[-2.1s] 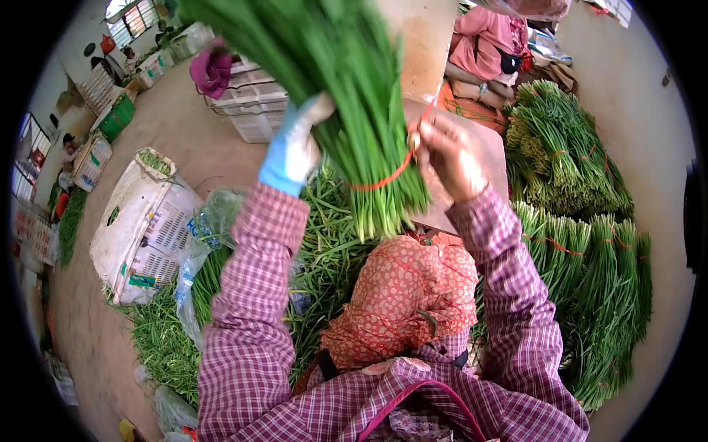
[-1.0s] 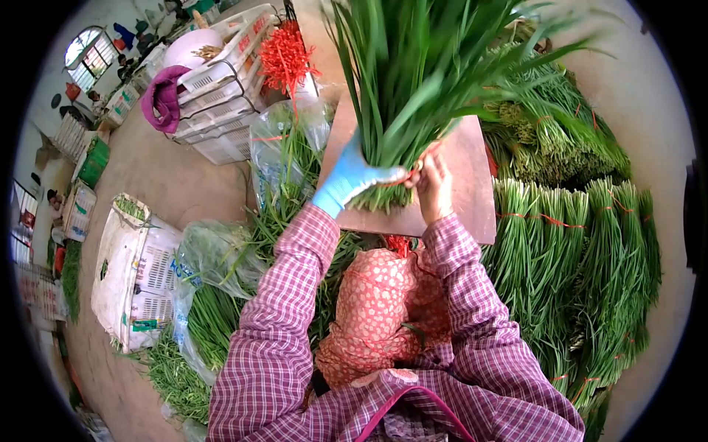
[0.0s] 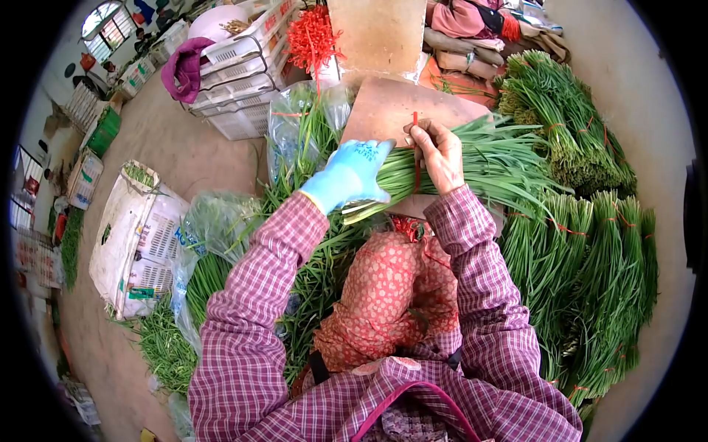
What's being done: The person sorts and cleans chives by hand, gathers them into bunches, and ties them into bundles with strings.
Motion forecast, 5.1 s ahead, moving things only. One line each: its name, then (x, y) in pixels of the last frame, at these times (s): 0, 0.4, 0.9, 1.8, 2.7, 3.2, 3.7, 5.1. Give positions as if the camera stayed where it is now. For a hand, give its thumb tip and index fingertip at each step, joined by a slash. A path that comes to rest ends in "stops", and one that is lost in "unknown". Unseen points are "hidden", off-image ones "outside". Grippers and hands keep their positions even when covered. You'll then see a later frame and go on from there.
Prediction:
large chive bundle: (454, 168) (452, 166) (454, 170) (464, 168) (436, 156) (203, 123) (209, 166) (525, 255)
red tying string: (417, 166) (412, 169) (406, 179) (392, 171) (302, 145) (121, 147) (106, 145) (538, 220)
left hand: (383, 201)/(384, 140) (378, 192)/(379, 131) (397, 195)/(396, 136) (408, 186)/(400, 151) (343, 135)/(358, 99) (104, 135)/(104, 93) (78, 154)/(90, 104) (354, 179)/(364, 138)
right hand: (415, 129)/(407, 131) (406, 121)/(400, 124) (406, 125)/(400, 127) (418, 114)/(410, 120) (401, 180)/(408, 148) (355, 219)/(352, 210) (275, 219)/(256, 170) (535, 231)/(559, 222)

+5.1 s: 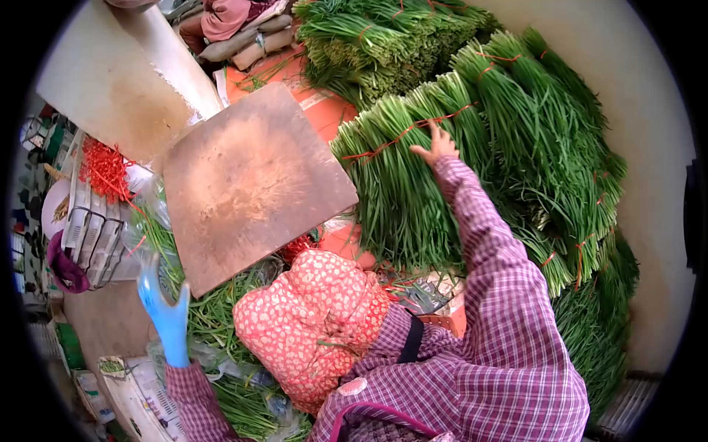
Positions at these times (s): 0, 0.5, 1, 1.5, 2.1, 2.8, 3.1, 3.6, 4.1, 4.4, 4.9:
large chive bundle: (426, 171) outside stops
red tying string: hidden hidden hidden hidden (243, 209) (243, 242) stops
left hand: (182, 287)/(154, 258) (252, 325)/(222, 295) (261, 335)/(247, 312) (262, 331)/(244, 317) (240, 437)/(237, 438) (261, 427)/(258, 433) (273, 412)/(263, 425) (262, 428)/(258, 430) (250, 441)/(259, 438) (256, 426)/(248, 436) (260, 423)/(260, 424)
right hand: (410, 150)/(431, 119) (373, 182)/(374, 167) (329, 235)/(333, 232) (339, 238)/(339, 233) (196, 162)/(198, 157) (232, 418)/(234, 411) (267, 415)/(269, 408) (248, 441)/(261, 423) (257, 421)/(266, 396) (255, 425)/(263, 396) (255, 422)/(260, 393)

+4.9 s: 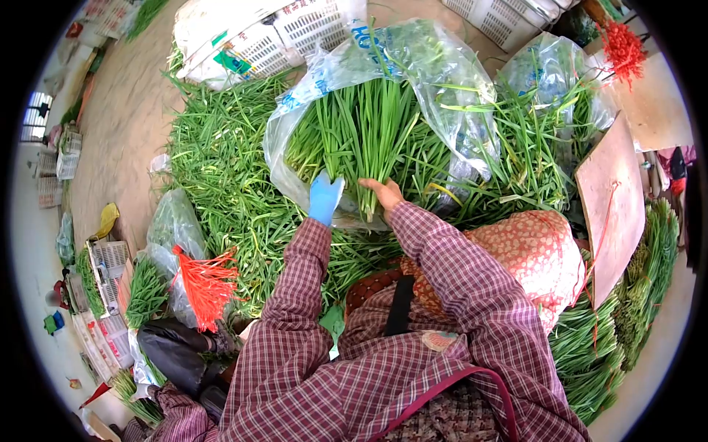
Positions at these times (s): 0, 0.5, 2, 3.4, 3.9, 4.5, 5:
handful of chives: (378, 138) (375, 140) (402, 134) (433, 285) (439, 239) (453, 215) (468, 214)
left hand: (342, 180)/(331, 175) (374, 214)/(359, 189) (407, 233)/(403, 205) (401, 279)/(434, 267) (417, 253)/(451, 255) (464, 231)/(465, 210) (469, 289)/(471, 261)
right hand: (358, 181)/(387, 180) (359, 186)/(381, 177) (409, 188)/(413, 166) (511, 314)/(483, 264) (599, 172)/(553, 117) (509, 198)/(513, 163) (512, 199)/(529, 159)

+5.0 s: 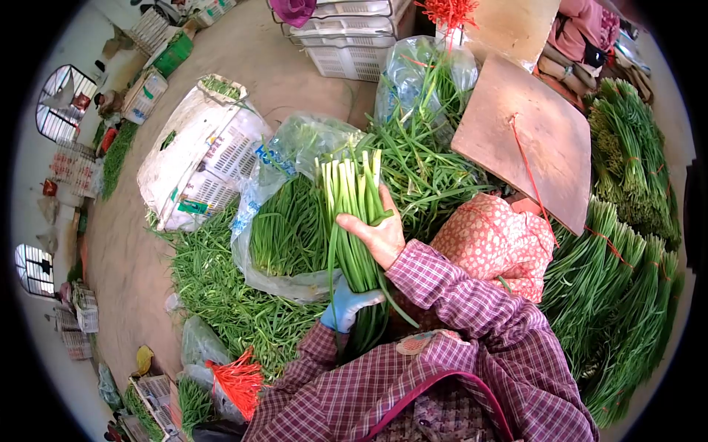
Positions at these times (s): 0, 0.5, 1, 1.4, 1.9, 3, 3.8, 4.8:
handful of chives: (356, 243) (327, 224) (310, 231) (316, 223) (304, 223) (195, 296) (207, 307) (229, 293)
left hand: (382, 296)/(380, 275) (345, 277)/(338, 252) (317, 274)/(301, 245) (302, 258)/(287, 209) (276, 247)/(275, 204) (224, 324)/(193, 314) (231, 333)/(195, 321) (237, 318)/(206, 295)
right hand: (339, 220)/(356, 182) (380, 154)/(367, 143) (466, 104)/(450, 110) (356, 193)/(359, 148) (412, 149)/(405, 146) (404, 171)/(400, 152) (308, 221)/(312, 220) (301, 182)/(306, 177)

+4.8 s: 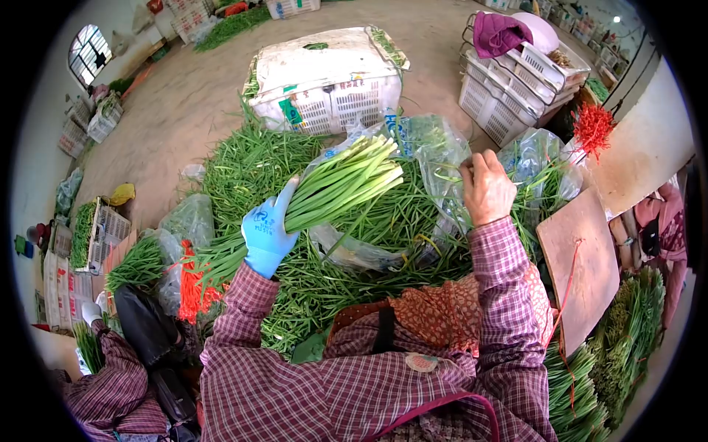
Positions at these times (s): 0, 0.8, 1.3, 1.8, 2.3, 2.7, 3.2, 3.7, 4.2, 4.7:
handful of chives: (315, 197) (312, 210) (313, 213) (301, 218) (335, 219) (361, 220) (366, 221) (363, 216) (337, 212) (342, 207)
left hand: (296, 224)/(295, 180) (285, 214)/(309, 181) (278, 220)/(308, 185) (269, 230)/(290, 194) (291, 226)/(317, 191) (323, 219)/(342, 190) (330, 222)/(352, 190) (315, 222)/(345, 188) (303, 224)/(319, 186) (308, 221)/(322, 181)
right hand: (463, 166)/(470, 166) (392, 189)/(405, 192) (424, 170)/(438, 169) (442, 174)/(452, 177) (474, 189)/(477, 195) (456, 190)/(460, 191) (450, 196)/(453, 201) (451, 189)/(453, 195) (514, 189)/(518, 194) (444, 188)/(443, 186)

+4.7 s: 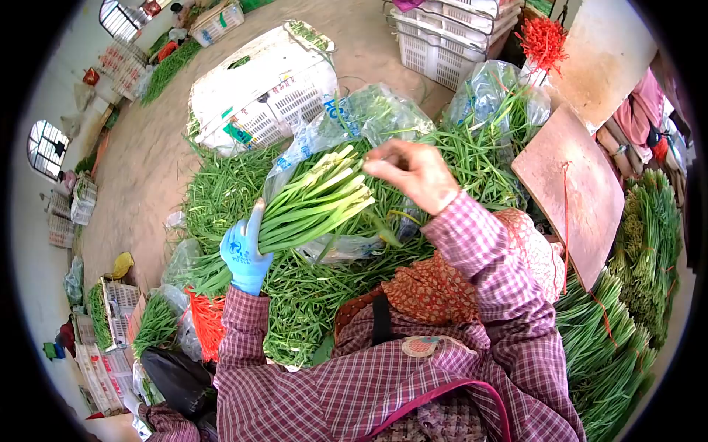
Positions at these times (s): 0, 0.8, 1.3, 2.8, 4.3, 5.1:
handful of chives: (290, 215) (295, 221) (271, 217) (316, 232) (329, 216) (418, 187)
left hand: (265, 239)/(258, 199) (272, 236)/(265, 201) (288, 246)/(284, 229) (315, 267)/(331, 256) (316, 267)/(359, 226) (431, 227)/(434, 208)
right hand: (369, 166)/(374, 163) (369, 164)/(374, 162) (442, 161)/(445, 150) (466, 156)/(471, 141) (370, 179)/(366, 166) (423, 134)/(403, 138)

